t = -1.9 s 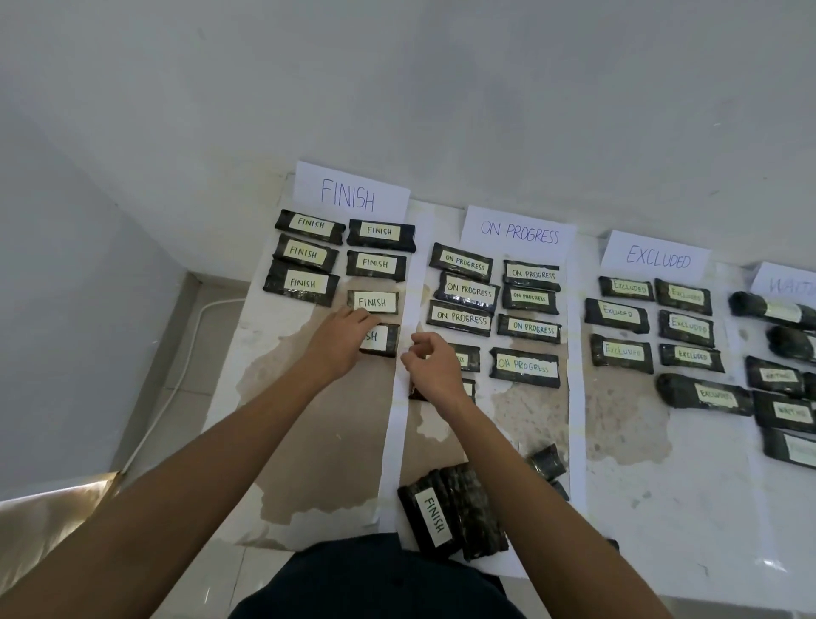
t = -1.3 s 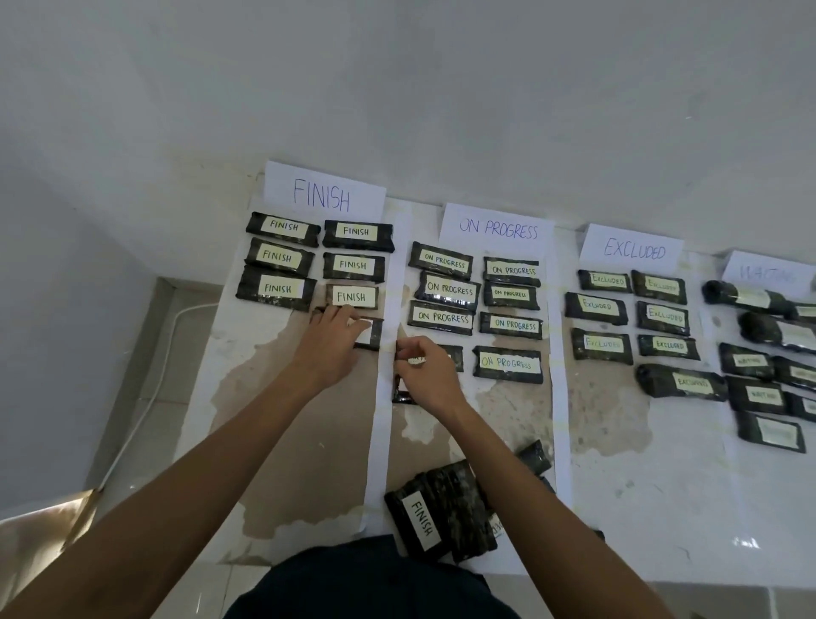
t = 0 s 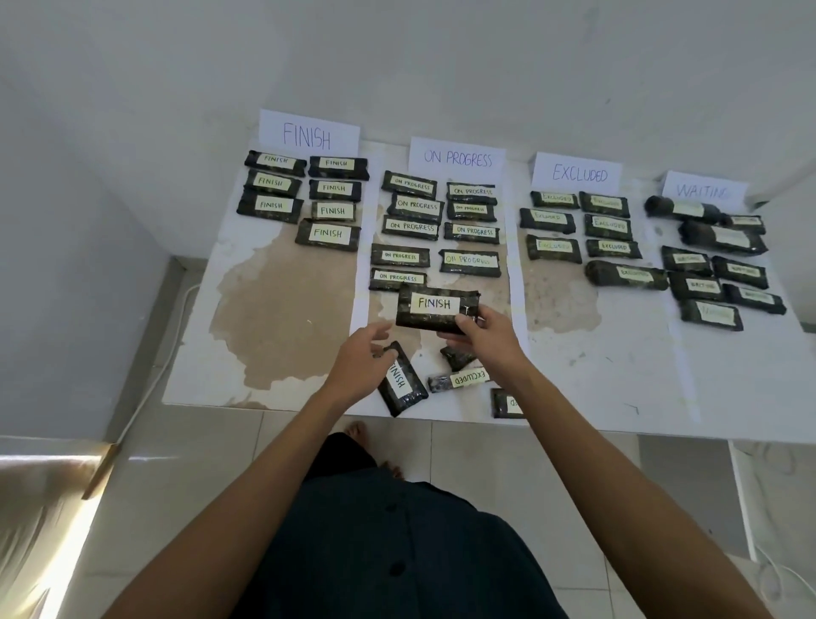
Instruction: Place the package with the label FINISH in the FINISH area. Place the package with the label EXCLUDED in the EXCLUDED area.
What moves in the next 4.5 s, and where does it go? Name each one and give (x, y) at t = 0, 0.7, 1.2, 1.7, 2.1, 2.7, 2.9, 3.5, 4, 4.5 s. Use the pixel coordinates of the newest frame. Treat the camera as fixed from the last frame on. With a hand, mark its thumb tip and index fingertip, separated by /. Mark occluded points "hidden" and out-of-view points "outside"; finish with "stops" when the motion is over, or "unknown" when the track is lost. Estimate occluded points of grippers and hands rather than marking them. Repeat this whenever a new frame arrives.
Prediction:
black package labeled FINISH: (437, 308) (379, 301) (267, 259) (261, 231) stops
black package labeled FINISH: (399, 379) (399, 379) (399, 379) (399, 379) (399, 379) (399, 379) (394, 378) (364, 372) (331, 316) (317, 267)
left hand: (393, 349)/(393, 322) (366, 337)/(370, 277) (257, 283)/(260, 239) (255, 248)/(263, 211) (257, 253)/(264, 216) (299, 294)/(310, 274) (318, 339)/(330, 318) (343, 360)/(346, 344) (308, 310)/(313, 307) (282, 283)/(280, 258)
right hand: (459, 318)/(453, 312) (391, 306)/(385, 300) (323, 265)/(331, 257) (326, 267)/(327, 244) (330, 264)/(329, 244) (365, 313)/(362, 293) (389, 370)/(396, 342) (370, 361)/(364, 348) (325, 333)/(323, 290) (314, 286)/(313, 243)

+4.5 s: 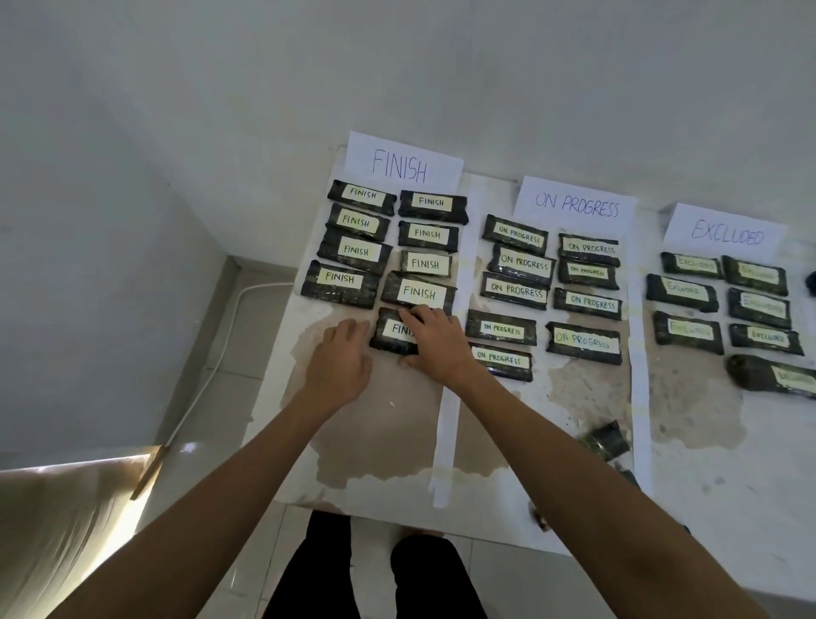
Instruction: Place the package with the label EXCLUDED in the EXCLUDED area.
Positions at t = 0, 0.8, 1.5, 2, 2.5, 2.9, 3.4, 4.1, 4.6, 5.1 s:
black package labeled EXCLUDED: (602, 443) (602, 443) (583, 447) (628, 470) (608, 480) (644, 449) (711, 380) (691, 368) stops
left hand: (365, 355)/(364, 321) (463, 417)/(468, 371) (536, 478)/(533, 434) (579, 476)/(579, 460) (578, 468)/(583, 446) (621, 435)/(624, 416) (664, 397)/(658, 369) (641, 405)/(633, 375) (596, 474)/(586, 447) (584, 517)/(576, 483)
right hand: (400, 359)/(402, 304) (554, 423)/(512, 402) (583, 465)/(562, 431) (665, 512)/(667, 454) (630, 500)/(623, 454) (664, 476)/(654, 425) (733, 396)/(718, 363) (709, 381)/(692, 347) (669, 474)/(646, 440) (623, 494)/(597, 468)

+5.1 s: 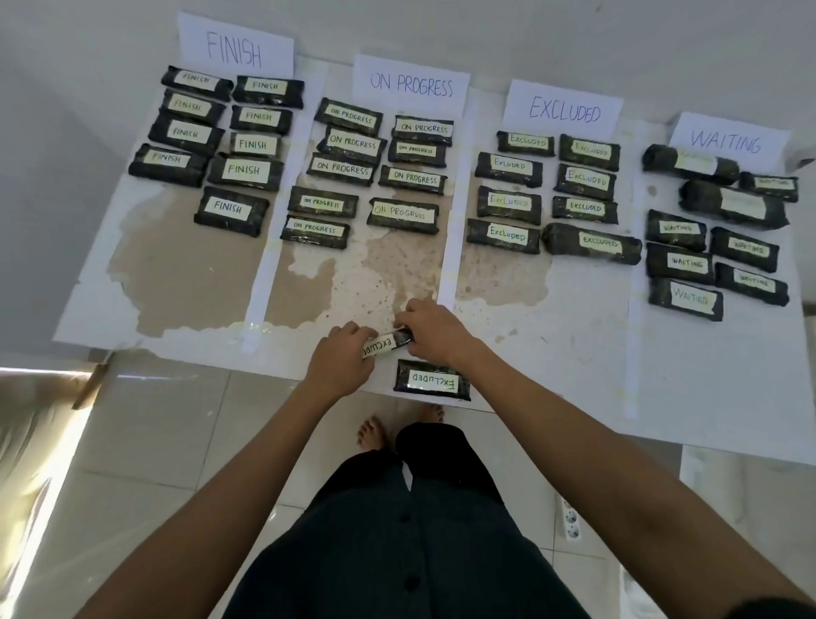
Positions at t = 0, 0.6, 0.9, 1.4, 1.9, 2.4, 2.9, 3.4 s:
slim black package labeled EXCLUDED: (379, 345) (399, 315) (439, 301) (514, 271) stops
wide black package labeled EXCLUDED: (432, 380) (432, 380) (432, 380) (432, 380) (432, 380) (435, 362) (478, 337) (574, 294)
left hand: (370, 356)/(372, 332) (411, 323)/(410, 326) (446, 307)/(448, 306) (460, 289)/(455, 279) (442, 362)/(444, 326) (427, 385)/(424, 364) (472, 345)/(480, 341) (529, 304)/(528, 284)
right hand: (412, 339)/(397, 321) (412, 332)/(417, 299) (460, 322)/(455, 295) (544, 277)/(525, 258) (518, 290)/(510, 266) (485, 353)/(490, 331) (470, 360)/(489, 327) (588, 321)/(582, 283)

